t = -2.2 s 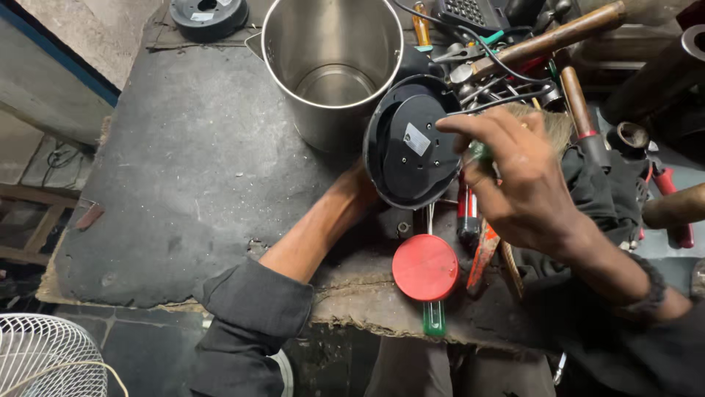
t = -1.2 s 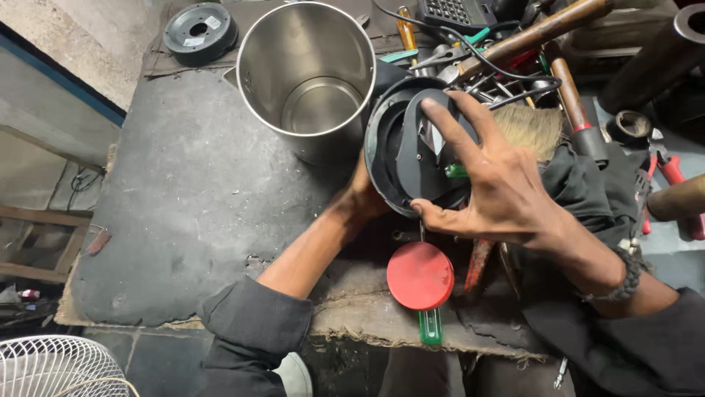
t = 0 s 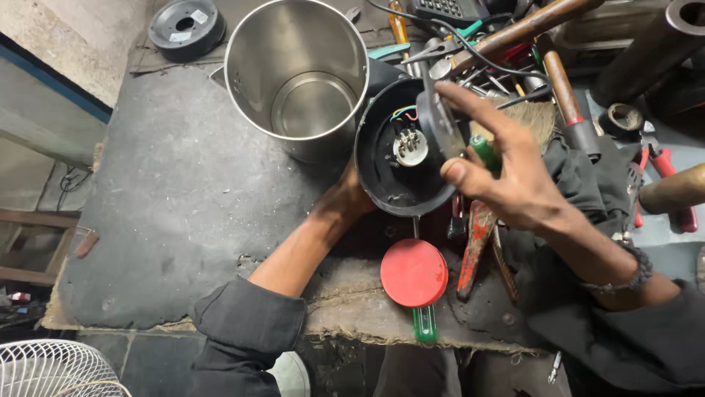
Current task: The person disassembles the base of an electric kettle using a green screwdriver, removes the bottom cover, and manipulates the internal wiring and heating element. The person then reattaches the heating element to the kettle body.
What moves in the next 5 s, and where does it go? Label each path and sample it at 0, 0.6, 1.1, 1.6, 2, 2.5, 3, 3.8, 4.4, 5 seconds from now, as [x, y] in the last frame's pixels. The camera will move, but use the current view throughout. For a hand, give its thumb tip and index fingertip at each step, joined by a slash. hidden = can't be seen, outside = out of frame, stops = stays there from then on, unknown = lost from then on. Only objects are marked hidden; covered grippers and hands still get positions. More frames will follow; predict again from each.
round black kettle power base: [407, 148] [404, 155] [401, 155] [401, 156] [386, 201] [385, 207] stops
black bottom cover with label: [439, 124] [444, 126] [440, 134] [430, 143] [404, 179] [393, 190] stops
green screwdriver: [485, 152] [489, 149] [483, 154] [467, 156] [429, 185] [425, 197] [422, 194] [423, 192] [416, 197] hidden
left hand: [381, 137]/[411, 123] [390, 141]/[407, 128] [394, 143]/[407, 129] [392, 153]/[412, 138] [339, 156]/[356, 151] [322, 182]/[334, 193] outside outside [348, 150]/[364, 162] [356, 149]/[372, 164]
right hand: [454, 171]/[447, 87] [453, 171]/[451, 86] [436, 185]/[443, 91] [420, 194]/[433, 98] [398, 226]/[404, 135] [400, 229]/[392, 151] [406, 227]/[396, 152] [405, 222]/[400, 157] [400, 248]/[388, 150] [403, 248]/[386, 152]

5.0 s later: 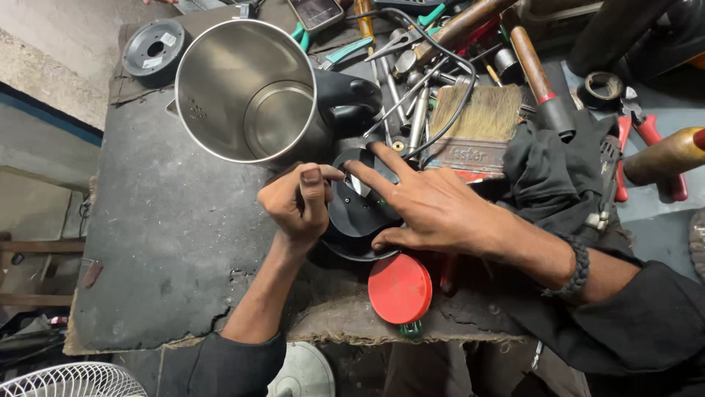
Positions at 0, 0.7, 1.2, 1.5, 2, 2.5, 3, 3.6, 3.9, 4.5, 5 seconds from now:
green screwdriver: hidden hidden hidden hidden hidden [379, 201] [385, 201] [386, 206] [389, 200] [393, 189] [393, 189]
steel kettle body: [252, 96] [252, 96] [252, 96] [252, 96] [253, 92] [153, 114] [132, 129] [145, 172] stops
smartphone: [316, 11] [316, 11] [316, 11] [316, 11] [316, 11] hidden hidden [309, 100] [272, 199] [235, 252] [217, 259]
left hand: [311, 163]/[336, 172] [316, 160]/[340, 173] [313, 160]/[338, 170] [301, 168]/[323, 169] [312, 141]/[257, 131] [206, 134]/[172, 146] [179, 123]/[137, 116] [273, 126]/[291, 133] [242, 221]/[254, 220] [206, 271]/[209, 267] [184, 274]/[176, 274]
right hand: [378, 251]/[350, 158] [378, 249]/[348, 158] [374, 248]/[341, 158] [369, 252]/[340, 157] [374, 244]/[343, 157] [375, 236]/[349, 156] [375, 239]/[350, 159] [383, 246]/[357, 168] [383, 241]/[361, 164] [364, 237]/[354, 157] [364, 236]/[354, 156]

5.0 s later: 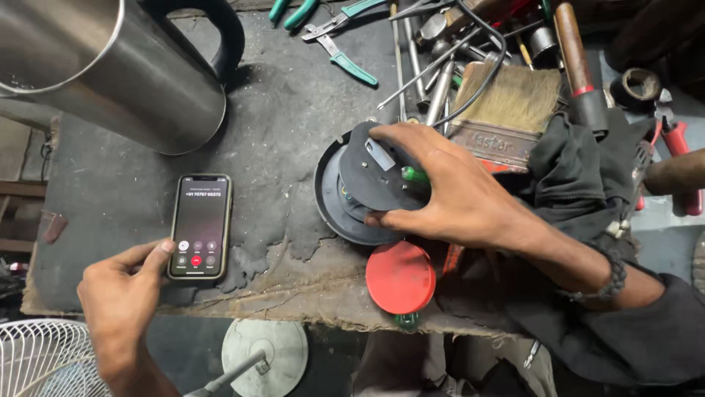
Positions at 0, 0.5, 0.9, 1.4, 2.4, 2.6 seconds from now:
black bottom cover with label: [379, 169] [383, 156] [390, 145] [327, 119] [336, 126] [337, 127]
green screwdriver: [413, 174] [425, 169] [435, 158] [445, 146] [433, 147] [432, 145]
left hand: [162, 240]/[153, 239] [269, 91]/[302, 78] [353, 128]/[375, 118] [284, 84]/[305, 95] [300, 87]/[315, 90] [302, 90]/[315, 86]
right hand: [375, 223]/[373, 131] [393, 201]/[373, 132] [441, 140]/[437, 172] [402, 150]/[396, 142] [404, 149]/[398, 151] [403, 148]/[397, 150]

